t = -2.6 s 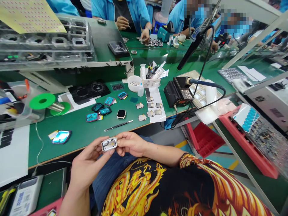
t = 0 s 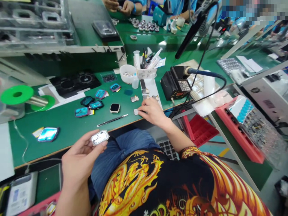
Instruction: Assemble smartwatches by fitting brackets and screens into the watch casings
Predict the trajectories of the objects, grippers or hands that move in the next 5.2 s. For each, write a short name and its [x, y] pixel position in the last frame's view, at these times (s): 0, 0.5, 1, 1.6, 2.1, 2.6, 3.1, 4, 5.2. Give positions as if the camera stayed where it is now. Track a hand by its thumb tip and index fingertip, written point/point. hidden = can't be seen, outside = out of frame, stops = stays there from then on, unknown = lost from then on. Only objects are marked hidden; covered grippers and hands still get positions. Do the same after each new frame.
silver smartwatch casing: [100, 137] [100, 138] [102, 138] [102, 138] [106, 138] [105, 138] [107, 138] [123, 146] [121, 151]
black watch screen with metal back: [136, 112] [136, 112] [136, 112] [136, 116] [138, 116] [136, 112] [137, 112] [120, 128] [113, 129]
left hand: [107, 140]/[98, 130] [108, 142]/[99, 131] [110, 143]/[101, 131] [111, 142]/[103, 130] [113, 144]/[106, 131] [113, 144]/[106, 131] [115, 144]/[108, 131] [124, 151]/[128, 141] [124, 157]/[124, 144]
right hand: [137, 111]/[138, 111] [139, 112]/[138, 106] [138, 114]/[139, 110] [136, 121]/[134, 114] [135, 118]/[134, 116] [134, 115]/[131, 110] [136, 117]/[133, 111] [125, 129]/[122, 124] [116, 134]/[115, 123]

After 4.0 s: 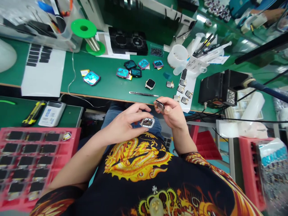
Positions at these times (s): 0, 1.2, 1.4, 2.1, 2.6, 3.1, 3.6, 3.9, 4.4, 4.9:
silver smartwatch casing: [148, 122] [147, 126] [143, 117] [144, 114] stops
black watch screen with metal back: [160, 106] [150, 103] [154, 104] [148, 113] [147, 112] [146, 113] [146, 113] [146, 113] [145, 113] [143, 115]
left hand: [147, 128]/[154, 120] [147, 132]/[152, 122] [145, 125]/[148, 113] [146, 120]/[147, 109] stops
right hand: [164, 109]/[156, 102] [149, 109]/[151, 99] [153, 111]/[154, 99] [147, 122]/[148, 106] [147, 122]/[147, 106] [147, 121]/[147, 105] [147, 121]/[147, 106] [147, 120]/[146, 106] [147, 122]/[146, 106] [146, 122]/[146, 109]

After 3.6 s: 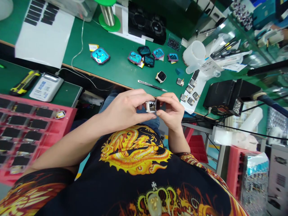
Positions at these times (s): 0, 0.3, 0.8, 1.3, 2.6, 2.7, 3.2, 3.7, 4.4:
black watch screen with metal back: [158, 105] [157, 106] [157, 106] [156, 107] [150, 107] stops
right hand: [155, 114]/[157, 99] [154, 114]/[156, 99] [154, 115]/[156, 99] [154, 115]/[155, 102] [147, 114]/[151, 103] [148, 114]/[150, 104] stops

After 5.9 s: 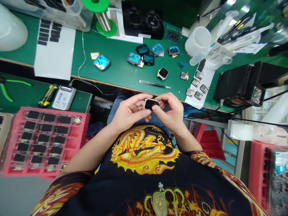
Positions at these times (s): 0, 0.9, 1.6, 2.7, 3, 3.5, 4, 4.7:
silver smartwatch casing: [151, 104] [150, 105] [149, 105] [149, 102] [150, 104] [149, 104] [145, 105] [143, 103]
black watch screen with metal back: [151, 104] [150, 105] [149, 105] [149, 102] [150, 104] [149, 105] [145, 105] [143, 103]
left hand: [153, 113]/[153, 98] [152, 108]/[153, 99] [150, 106]/[151, 98] [149, 105]/[152, 97] [150, 111]/[153, 95] [148, 110]/[150, 95] [147, 114]/[144, 98] [145, 111]/[140, 97]
right hand: [153, 105]/[154, 103] [154, 103]/[155, 103] [153, 103]/[155, 103] [151, 107]/[158, 105] [151, 109]/[158, 108] [151, 111]/[156, 103] [145, 110]/[146, 100] [142, 108]/[143, 99]

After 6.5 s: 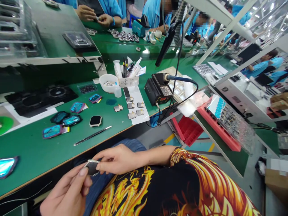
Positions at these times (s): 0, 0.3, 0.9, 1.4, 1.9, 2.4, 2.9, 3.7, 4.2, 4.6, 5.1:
silver smartwatch casing: [92, 167] [94, 165] [91, 170] [95, 156] [85, 164] [87, 162] [81, 166] [82, 167] [93, 164] [102, 145] [111, 117]
left hand: [87, 168]/[86, 168] [92, 165]/[88, 165] [91, 168]/[86, 169] [91, 162]/[90, 159] [92, 172]/[78, 161] [94, 171]/[82, 161] [89, 171]/[76, 163] [91, 171]/[78, 163] [98, 169]/[92, 158] [95, 167]/[87, 155] [99, 166]/[96, 156]
right hand: [91, 171]/[89, 165] [94, 168]/[92, 161] [89, 173]/[87, 164] [97, 166]/[90, 161] [94, 164]/[81, 153] [99, 158]/[85, 151] [94, 172]/[84, 177] [98, 162]/[90, 162] [98, 168]/[86, 158] [104, 149]/[99, 138] [113, 119]/[110, 111]

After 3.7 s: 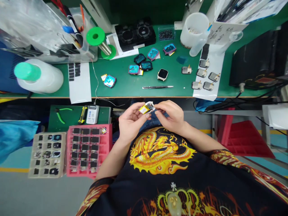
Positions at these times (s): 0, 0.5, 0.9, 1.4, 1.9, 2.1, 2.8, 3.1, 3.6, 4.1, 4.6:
silver smartwatch casing: [148, 108] [151, 110] [164, 101] [179, 78] [176, 77] stops
purple watch casing with blue film: [110, 81] [110, 81] [110, 81] [110, 81] [110, 81] [110, 81] [113, 82] [132, 88] [134, 89] [135, 94] [133, 90]
metal tweezers: [158, 87] [158, 87] [158, 87] [158, 87] [158, 87] [158, 87] [158, 87] [154, 87] [156, 96] [167, 100] [171, 94]
left hand: [152, 115]/[146, 104] [154, 117]/[151, 106] [154, 114]/[151, 102] [156, 115]/[154, 106] [143, 103]/[141, 100] [126, 94]/[123, 88] [118, 86]/[115, 78] [135, 93]/[132, 83] [138, 95]/[134, 84] [138, 98]/[136, 89] [140, 94]/[136, 84]
right hand: [156, 111]/[152, 108] [152, 115]/[150, 104] [163, 105]/[164, 93] [178, 81]/[179, 71] [182, 85]/[181, 82] [167, 89]/[165, 89] [160, 91]/[159, 91] [160, 90]/[157, 84] [160, 98]/[157, 94] [162, 99]/[160, 97] [167, 94]/[165, 93]

